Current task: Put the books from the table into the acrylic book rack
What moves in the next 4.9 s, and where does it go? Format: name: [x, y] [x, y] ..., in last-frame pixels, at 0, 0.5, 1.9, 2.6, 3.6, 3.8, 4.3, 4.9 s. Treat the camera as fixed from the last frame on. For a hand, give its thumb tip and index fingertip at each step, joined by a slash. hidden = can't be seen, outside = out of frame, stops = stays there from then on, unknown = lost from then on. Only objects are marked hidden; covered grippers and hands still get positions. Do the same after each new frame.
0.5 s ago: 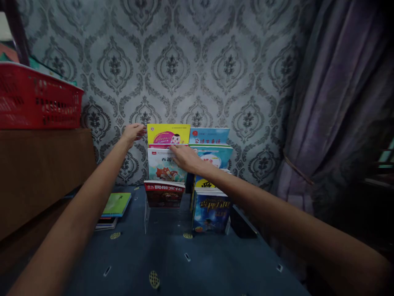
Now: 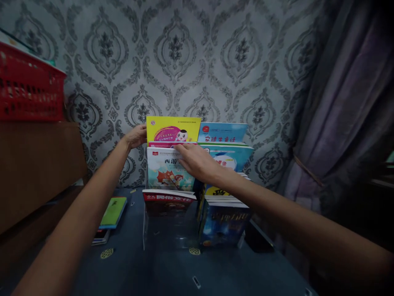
brown-bordered picture puzzle book: hidden hidden [160, 104] [115, 58] [149, 99] [148, 103] [153, 128] [171, 140]
left hand: [155, 130]/[157, 128] [159, 123]/[164, 124] [153, 104]/[153, 98] [84, 43]/outside [124, 87]/[122, 69] [124, 95]/[121, 77] [139, 117]/[138, 107] [164, 138]/[164, 133]
right hand: [179, 158]/[176, 155] [179, 158]/[175, 154] [180, 158]/[177, 155] [178, 159]/[175, 152] [183, 161]/[173, 151] [185, 162]/[179, 157] [190, 160]/[189, 156] [195, 142]/[189, 137]

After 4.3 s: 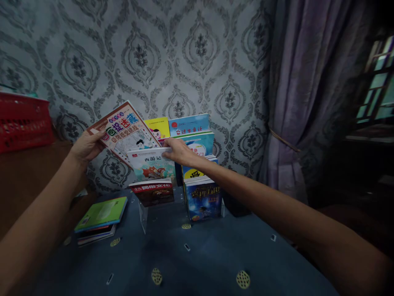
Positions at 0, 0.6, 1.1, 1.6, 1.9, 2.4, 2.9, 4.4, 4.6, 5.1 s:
brown-bordered picture puzzle book: [127, 135] [145, 141] [148, 142] [149, 142] [150, 144] [148, 145] [147, 144] hidden hidden hidden
left hand: [112, 129]/[112, 121] [137, 141]/[140, 136] [132, 146]/[134, 148] [132, 144]/[135, 145] [132, 145]/[138, 148] [132, 153]/[133, 147] [134, 159]/[131, 147] [135, 162]/[135, 159] [135, 163]/[134, 160] [129, 168]/[129, 167]
right hand: [165, 154]/[164, 150] [164, 138]/[160, 135] [168, 141]/[166, 143] [170, 138]/[163, 127] [169, 138]/[162, 138] [163, 148]/[160, 141] [164, 146]/[160, 145] [157, 151]/[151, 144] [157, 152]/[150, 143] [168, 164]/[162, 161]

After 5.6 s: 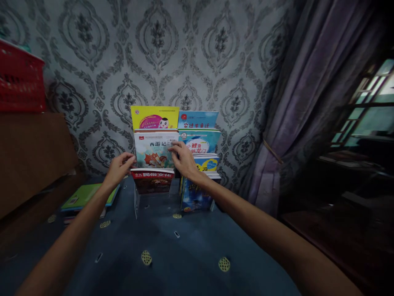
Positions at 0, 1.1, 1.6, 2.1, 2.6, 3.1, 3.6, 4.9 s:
left hand: [137, 157]/[136, 159] [136, 155]/[134, 154] [137, 158]/[140, 158] [137, 163]/[141, 160] [137, 165]/[140, 160] [136, 166]/[141, 162] [136, 172]/[140, 167] [140, 155]/[138, 158]
right hand: [173, 153]/[166, 151] [171, 151]/[165, 151] [171, 153]/[165, 153] [171, 155]/[166, 155] [155, 142]/[148, 134] [153, 140]/[147, 132] stops

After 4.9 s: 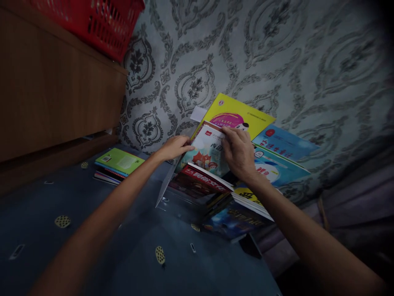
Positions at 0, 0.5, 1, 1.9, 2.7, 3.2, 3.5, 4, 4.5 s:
white Journey to the West book: [208, 151] [211, 152] [215, 151] [222, 150] stops
red folk culture book: [198, 185] [198, 185] [198, 185] [201, 179] [198, 178] [197, 177] [197, 177] [197, 177] [200, 178]
left hand: [193, 148]/[188, 149] [191, 147]/[189, 145] [194, 146]/[190, 144] [190, 161]/[182, 167] [189, 155]/[180, 163] [188, 154]/[181, 162] [186, 157]/[182, 161] [183, 158]/[180, 161] [169, 172]/[166, 174]
right hand: [223, 139]/[218, 128] [223, 140]/[217, 127] [230, 143]/[223, 129] [218, 195]/[215, 186] [214, 188]/[213, 180] [209, 193]/[210, 182] [207, 195]/[209, 184] [209, 196]/[211, 183] [208, 198]/[208, 186]

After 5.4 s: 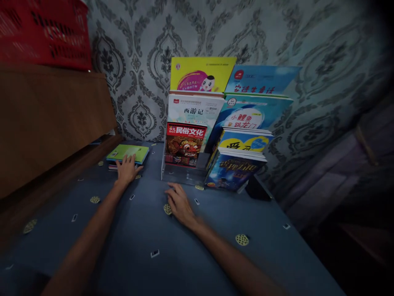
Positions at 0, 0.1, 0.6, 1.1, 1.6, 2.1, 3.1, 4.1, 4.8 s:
green book with guitar boy cover: [128, 154] [129, 154] [131, 168] [139, 204] [162, 227] [162, 225] [163, 226] [166, 220] [179, 221]
left hand: [142, 165]/[137, 155] [139, 166]/[137, 157] [138, 181]/[138, 181] [149, 221]/[151, 221] [171, 241]/[174, 225] [145, 213]/[148, 201] [150, 240]/[156, 230] [151, 234]/[154, 235] [158, 202]/[155, 208]
right hand: [170, 196]/[162, 194] [171, 197]/[162, 194] [169, 197]/[161, 196] [166, 200]/[160, 198] [177, 214]/[172, 210] [166, 227]/[161, 217] [171, 255]/[167, 236] [181, 247]/[173, 230] [198, 202]/[194, 203]

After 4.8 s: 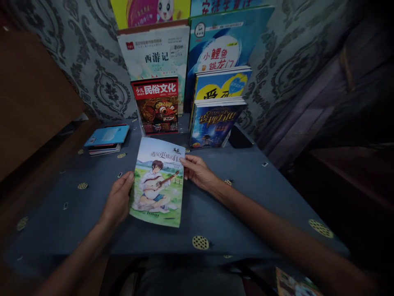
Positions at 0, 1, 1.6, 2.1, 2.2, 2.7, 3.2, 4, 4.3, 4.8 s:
green book with guitar boy cover: [158, 181] [167, 189] [167, 188] [167, 189] [167, 187] [162, 187] [157, 190] stops
left hand: [137, 171]/[139, 178] [152, 170]/[154, 163] [161, 176]/[165, 170] [182, 220]/[195, 216] [180, 219]/[195, 216] [184, 223]/[185, 220] [172, 195]/[174, 181] [169, 190]/[169, 190] [172, 192]/[171, 189] [184, 185]/[178, 184]
right hand: [178, 160]/[177, 164] [156, 179]/[151, 171] [179, 168]/[172, 162] [179, 169]/[172, 163] [179, 169]/[172, 164] [183, 165]/[177, 163] [183, 164]/[177, 163] [184, 157]/[183, 164] stops

